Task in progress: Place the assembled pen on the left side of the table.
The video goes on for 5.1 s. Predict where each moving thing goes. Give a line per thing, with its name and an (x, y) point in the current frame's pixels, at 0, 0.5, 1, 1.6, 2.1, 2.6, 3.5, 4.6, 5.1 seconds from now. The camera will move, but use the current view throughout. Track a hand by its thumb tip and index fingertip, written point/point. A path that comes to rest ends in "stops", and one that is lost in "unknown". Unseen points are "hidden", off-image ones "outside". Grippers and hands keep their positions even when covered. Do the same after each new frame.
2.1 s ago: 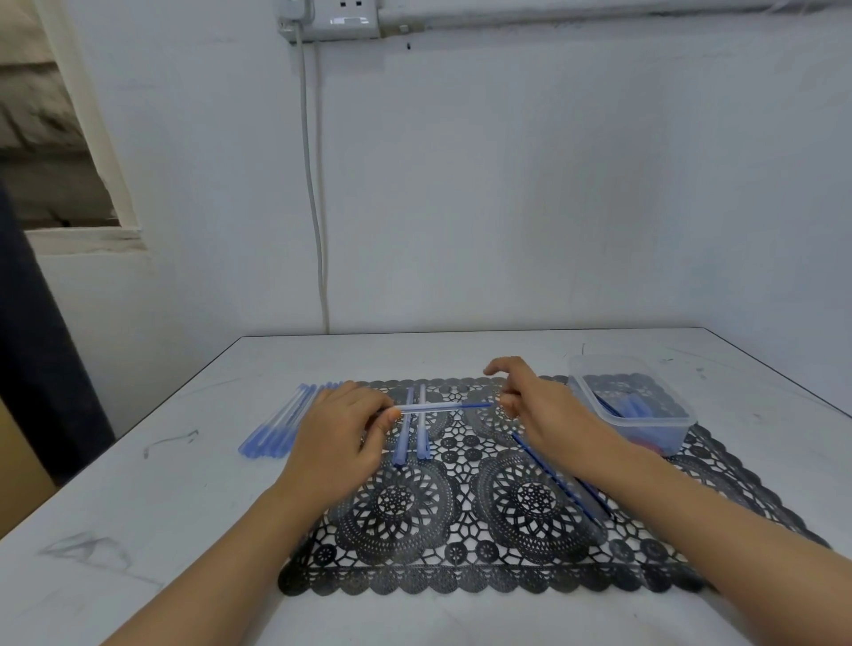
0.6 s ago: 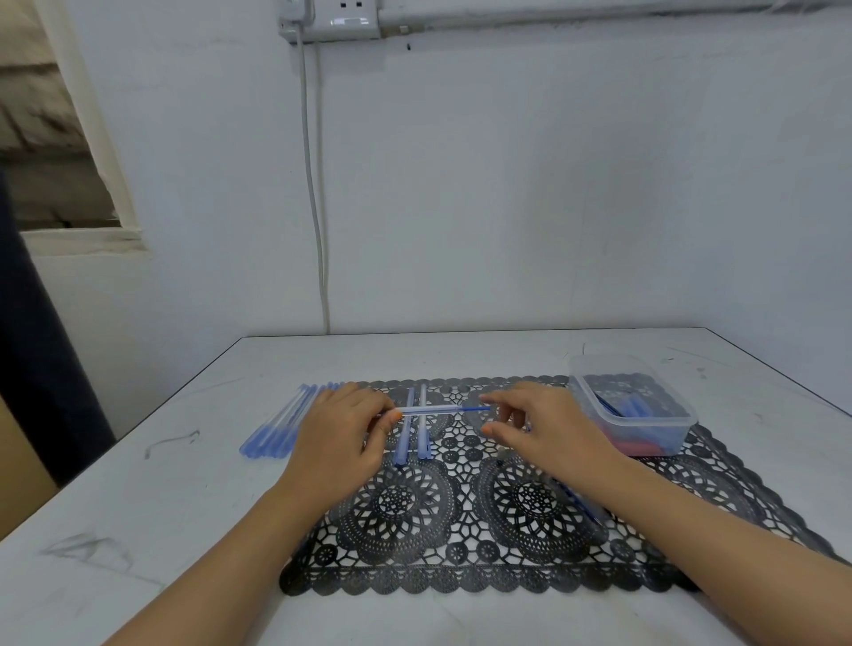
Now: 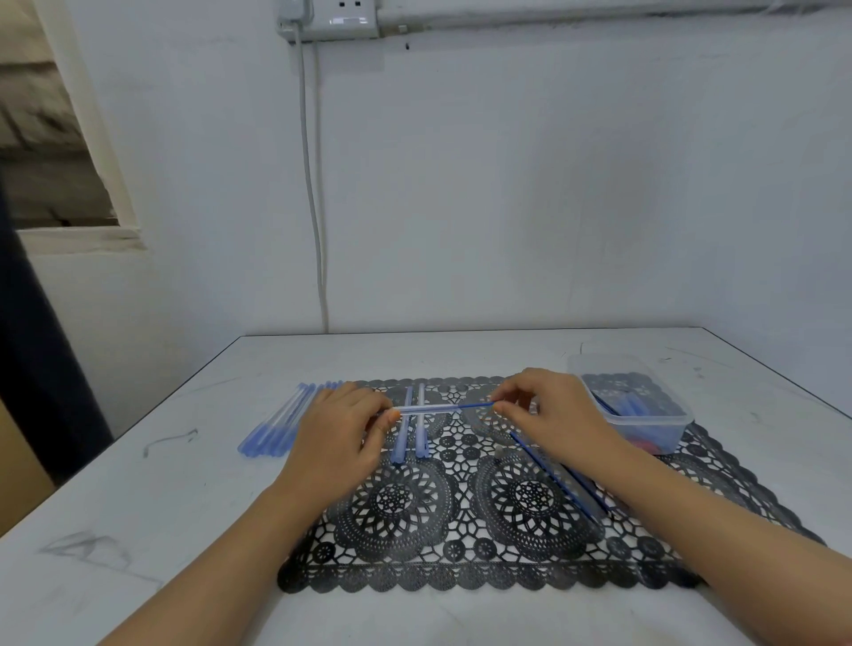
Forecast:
clear pen with grey cap: (398, 410) (393, 403) (402, 414) (405, 419) (406, 422) (409, 426) (409, 427) (401, 414) (399, 412)
blue ink refill: (446, 408) (497, 370) (549, 387) (550, 471) (553, 471) (553, 471) (553, 471) (553, 471) hidden
black ink refill: hidden hidden hidden hidden hidden hidden (599, 363) (506, 377) (510, 395)
left hand: (393, 407)/(391, 416) (388, 403)/(385, 416) (399, 414)/(394, 423) (405, 420)/(399, 428) (406, 423)/(400, 431) (408, 424)/(402, 435) (410, 427)/(403, 437) (401, 416)/(397, 426) (399, 412)/(393, 423)
right hand: (494, 403)/(488, 400) (544, 339)/(535, 351) (540, 344)/(536, 351) (500, 410)/(507, 411) (505, 398)/(510, 398) (618, 395)/(625, 392) (603, 371)/(597, 369) (539, 387)/(470, 345) (536, 403)/(458, 377)

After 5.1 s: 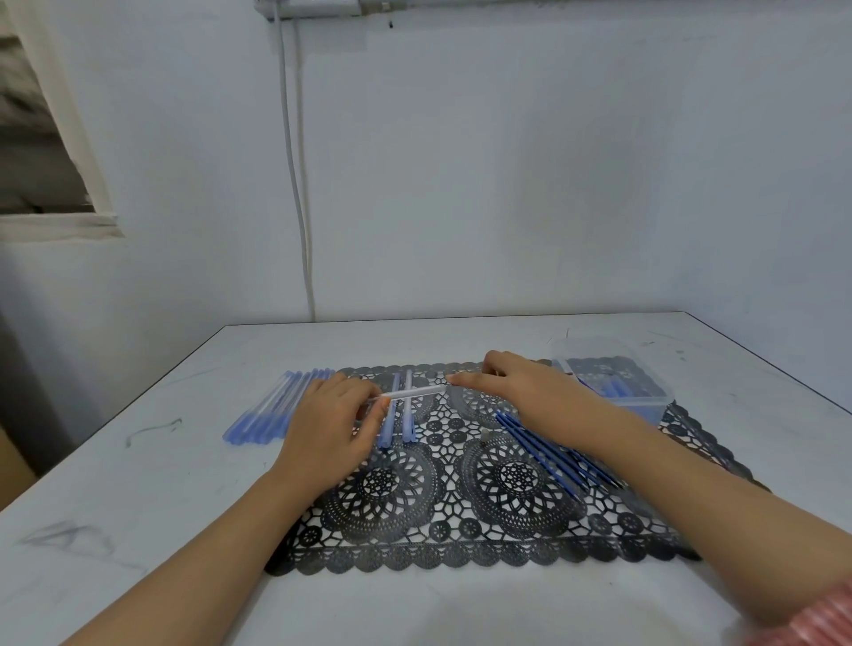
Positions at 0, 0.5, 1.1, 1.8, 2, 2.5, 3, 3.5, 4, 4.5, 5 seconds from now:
black ink refill: (495, 378) (495, 378) (495, 378) (469, 386) (454, 389) (413, 398) (404, 400) hidden hidden hidden hidden
small grey pen tip: hidden hidden hidden hidden hidden hidden hidden hidden hidden (476, 442) (469, 402)
left hand: (385, 397)/(380, 408) (386, 395)/(382, 407) (386, 397)/(383, 406) (389, 399)/(386, 406) stops
right hand: (521, 386)/(444, 361) (518, 388)/(442, 364) (513, 390)/(441, 365) (472, 381)/(493, 370) (478, 381)/(488, 374) (476, 392)/(453, 382) (490, 394)/(451, 389) (464, 404)/(459, 403) (469, 395)/(455, 394) (469, 436)/(468, 429) (473, 403)/(465, 399)

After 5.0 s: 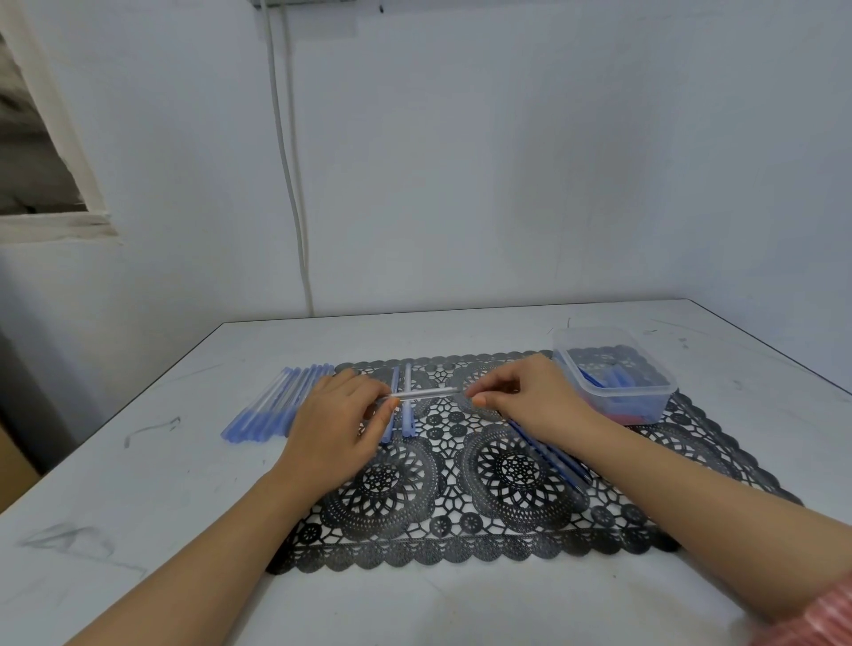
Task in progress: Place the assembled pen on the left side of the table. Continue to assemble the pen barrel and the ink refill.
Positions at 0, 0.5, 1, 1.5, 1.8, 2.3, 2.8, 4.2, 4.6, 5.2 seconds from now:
clear pen with grey cap: (393, 396) (397, 397) (402, 398) (406, 403) (401, 397) (404, 397) (401, 395) (280, 357) (229, 402) (241, 407)
small grey pen tip: (469, 396) (463, 390) (463, 394) (465, 396) (461, 389) (465, 390) (463, 388) (321, 310) (263, 368) (276, 371)
left hand: (393, 396)/(389, 405) (395, 397)/(392, 404) (401, 401)/(398, 405) (404, 403)/(402, 409) (399, 397)/(399, 403) (400, 399)/(398, 404) (399, 395)/(397, 398) (270, 366)/(274, 349) (220, 414)/(227, 420) (230, 409)/(231, 431)
right hand: (472, 396)/(465, 392) (469, 393)/(463, 385) (466, 394)/(461, 384) (467, 386)/(456, 384) (461, 391)/(456, 394) (466, 379)/(461, 401) (461, 385)/(455, 392) (430, 471)/(433, 404) (431, 471)/(430, 408) (422, 472)/(428, 410)

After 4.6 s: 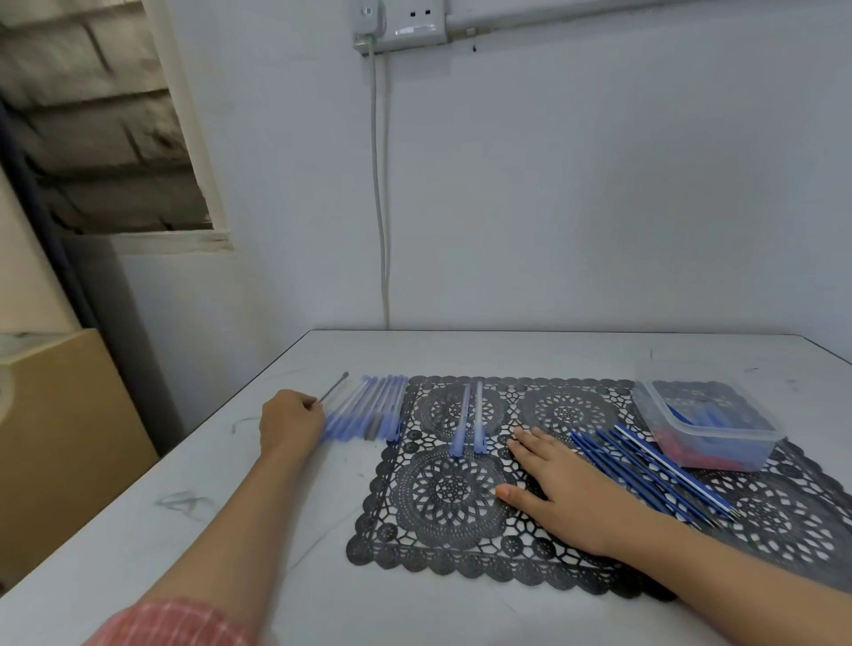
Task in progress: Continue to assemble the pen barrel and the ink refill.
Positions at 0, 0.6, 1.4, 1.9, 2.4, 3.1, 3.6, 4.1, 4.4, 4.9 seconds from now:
small grey pen tip: (346, 374) (358, 378) (356, 379) (356, 378) (359, 378) stops
clear pen with blue cap: (479, 417) (479, 417) (478, 418) (490, 420) (478, 401) (466, 401) (475, 411) (479, 414) (479, 416) (482, 425)
small blue pen tip: hidden hidden hidden hidden hidden hidden hidden hidden (532, 414) (546, 425)
left hand: (308, 412)/(314, 419) (316, 409)/(316, 429) (309, 414)/(309, 429) (306, 413)/(313, 428) (397, 374)/(402, 371) (468, 408)/(460, 398) (474, 406)/(464, 414) (476, 403)/(462, 420) (474, 409)/(462, 427) (481, 417)/(466, 434)
right hand: (505, 488)/(502, 427) (497, 489)/(500, 429) (481, 388)/(486, 388) (482, 391)/(483, 389) (488, 357)/(483, 345) (519, 391)/(517, 390) (548, 416)/(532, 409) (538, 410)/(527, 401) (529, 415)/(515, 388) (541, 426)/(516, 406)

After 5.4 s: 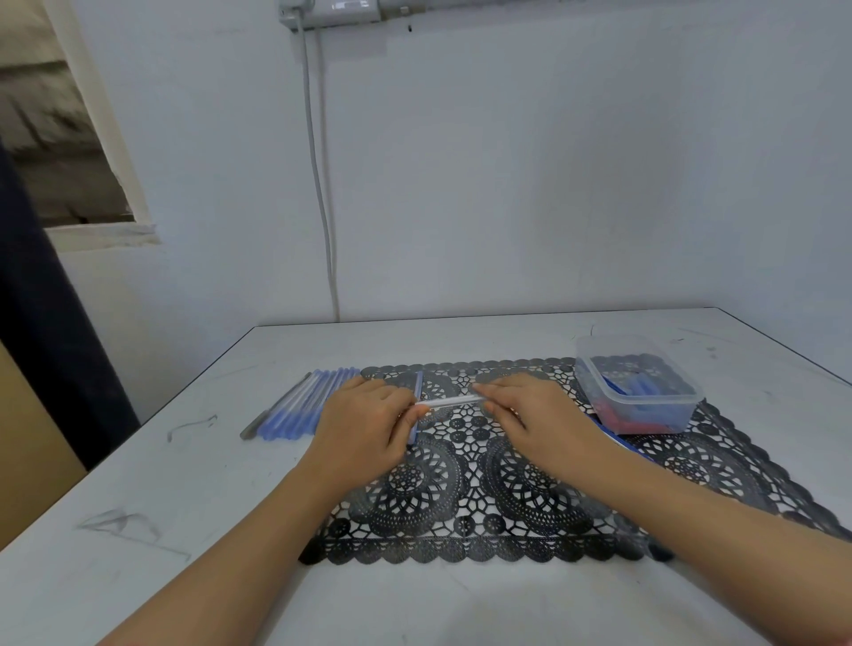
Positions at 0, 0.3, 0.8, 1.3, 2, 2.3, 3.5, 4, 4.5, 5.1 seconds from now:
small blue pen tip: (482, 397) (492, 402) (492, 398) (487, 396) hidden hidden (504, 429) stops
white ink refill: hidden hidden hidden hidden (446, 390) (445, 390) (444, 393) (455, 397) (527, 337) (573, 421)
right hand: (481, 398)/(466, 375) (487, 400)/(469, 381) (499, 402)/(482, 390) (499, 403)/(488, 406) (527, 355)/(498, 325) (520, 381)/(511, 383) (489, 403)/(474, 368) (494, 390)/(492, 388) (555, 309)/(554, 311) (527, 380)/(526, 375)

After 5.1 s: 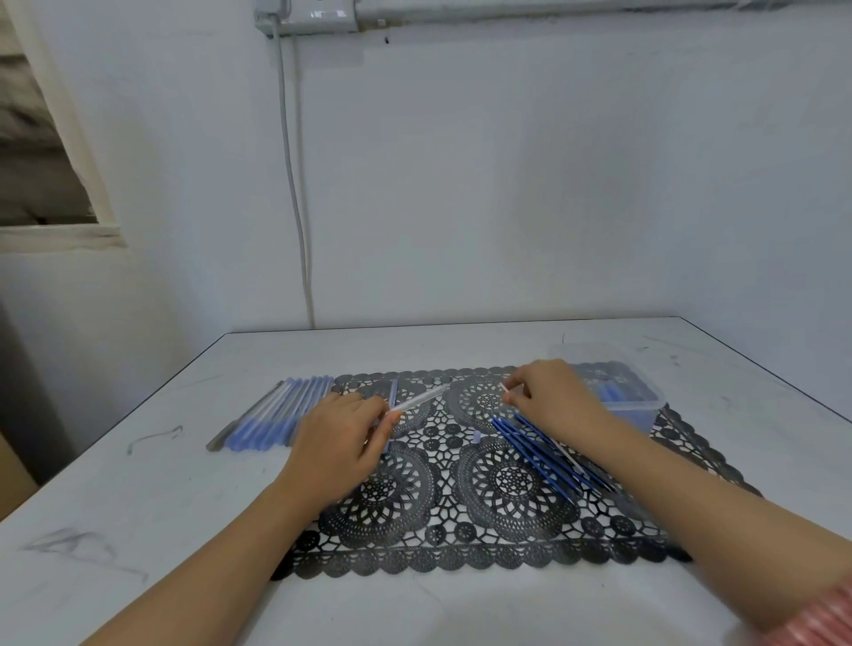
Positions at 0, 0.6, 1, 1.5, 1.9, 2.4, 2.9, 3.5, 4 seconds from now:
white ink refill: (543, 428) (555, 447) (555, 447) (555, 447) (555, 447) (555, 447) hidden hidden hidden
blue ink refill: hidden hidden hidden (578, 376) (564, 332) (528, 338) (494, 375) stops
left hand: (394, 402)/(383, 423) (394, 398)/(385, 418) (397, 398)/(388, 416) (397, 397)/(388, 417) (394, 397)/(386, 416) (390, 398)/(383, 411) (391, 400)/(386, 403) stops
right hand: (499, 388)/(499, 382) (553, 347)/(544, 343) (594, 381)/(597, 382) (587, 384)/(592, 385) (573, 335)/(552, 333) (511, 352)/(506, 340) (520, 382)/(457, 355) (511, 383)/(451, 368) (510, 384)/(455, 373)

